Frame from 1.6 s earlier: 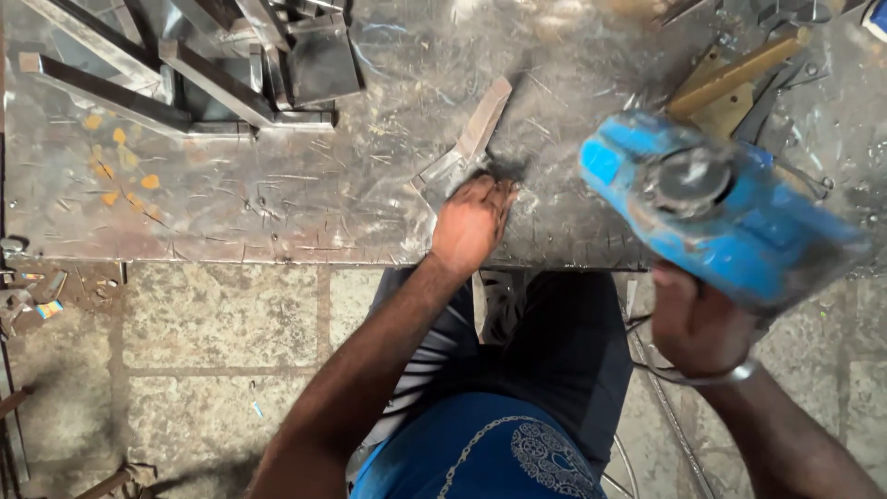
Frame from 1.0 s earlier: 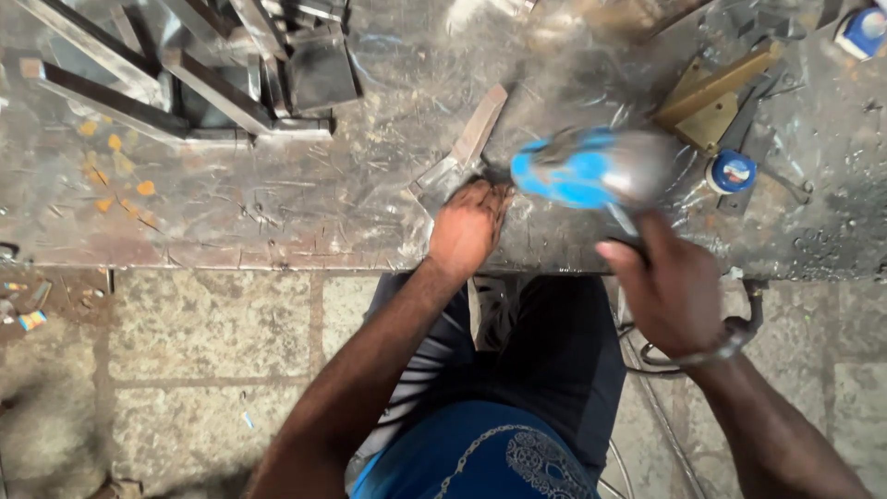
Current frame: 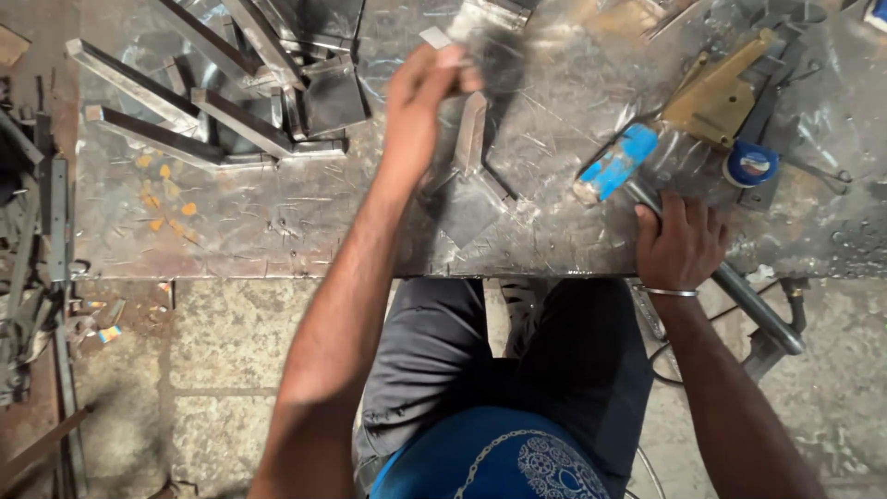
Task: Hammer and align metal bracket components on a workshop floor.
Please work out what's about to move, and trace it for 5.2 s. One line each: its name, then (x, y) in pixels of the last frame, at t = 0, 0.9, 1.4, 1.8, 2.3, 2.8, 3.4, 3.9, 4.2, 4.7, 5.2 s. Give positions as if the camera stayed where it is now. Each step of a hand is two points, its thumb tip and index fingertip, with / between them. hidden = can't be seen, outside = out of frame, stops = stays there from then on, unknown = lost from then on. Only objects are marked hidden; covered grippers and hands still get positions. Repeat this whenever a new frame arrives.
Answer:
blue-headed sledge hammer: (649, 197) (649, 197) (649, 197) (649, 197) (649, 197) (649, 197) (649, 197) (642, 190) (562, 213) (565, 225) (547, 215)
steel bracket with square plate and tube arm: (471, 173) (499, 156) stops
small flat metal piece: (435, 37) (434, 172) (471, 189) (479, 194) (480, 195) (483, 194) (484, 194) (488, 197) hidden hidden hidden
left hand: (451, 62)/(465, 69) (441, 167)/(442, 192) (484, 198)/(479, 213) (488, 202)/(481, 210) (490, 202)/(480, 212) (493, 203)/(482, 210) (493, 205)/(486, 203) (495, 211)/(488, 198) stops
right hand: (638, 206)/(663, 195) (645, 209)/(669, 197) (649, 212)/(670, 199) (646, 211)/(668, 200) (648, 214)/(669, 203) (651, 213)/(672, 203) (650, 210)/(673, 198) (638, 220)/(666, 220) (567, 246)/(580, 253) (573, 254)/(584, 244) (558, 255)/(581, 249)

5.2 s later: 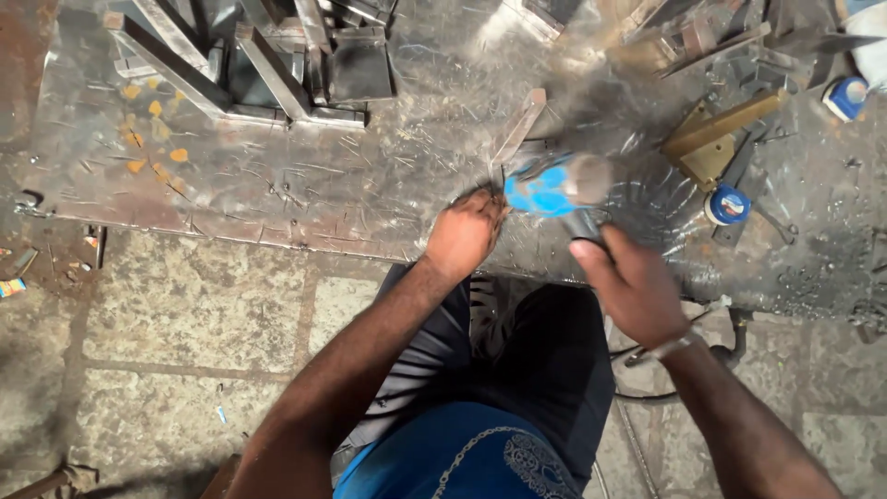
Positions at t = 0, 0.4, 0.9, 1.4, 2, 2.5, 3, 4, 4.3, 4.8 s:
blue-headed sledge hammer: (574, 211) (570, 209) (612, 199) (613, 190) (633, 212) stops
steel bracket with square plate and tube arm: (518, 144) (518, 144) (518, 144) (518, 144) (518, 144) outside outside stops
steel bracket with square plate and tube arm: (319, 28) (319, 28) (319, 28) (319, 28) (319, 28) (319, 28) (319, 28) (327, 32) (438, 139) (473, 163)
steel bracket with square plate and tube arm: (315, 90) (315, 90) (315, 90) (315, 90) (315, 90) (315, 90) (315, 90) (315, 90) (333, 121) (331, 122)
small flat metal piece: hidden hidden hidden (465, 161) (460, 75) outside outside (456, 33) (458, 53) (502, 11)
left hand: (504, 211)/(496, 200) (505, 211)/(501, 196) (502, 211)/(499, 198) (481, 176)/(474, 178) (473, 85)/(479, 100) outside outside outside (468, 65)/(452, 54) (505, 16)/(509, 43)
right hand: (580, 249)/(597, 246) (571, 253)/(594, 250) (600, 247)/(615, 254) (600, 218)/(622, 213) (623, 214)/(651, 197) (630, 216)/(653, 204) (625, 219)/(648, 210) (624, 231)/(648, 224) (628, 225)/(651, 216) (628, 225)/(652, 214)

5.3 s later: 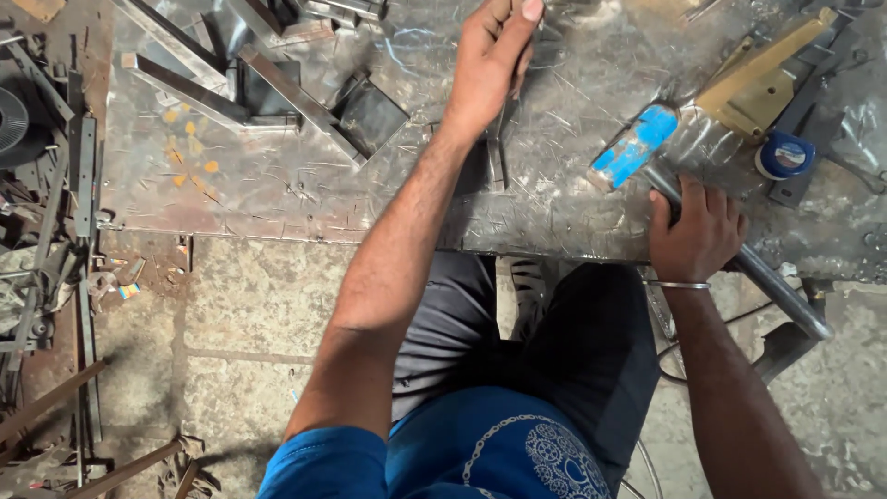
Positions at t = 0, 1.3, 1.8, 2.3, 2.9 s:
steel bracket with square plate and tube arm: (488, 146) (477, 128) stops
left hand: (530, 5)/(524, 39) (491, 172)/(481, 172) stops

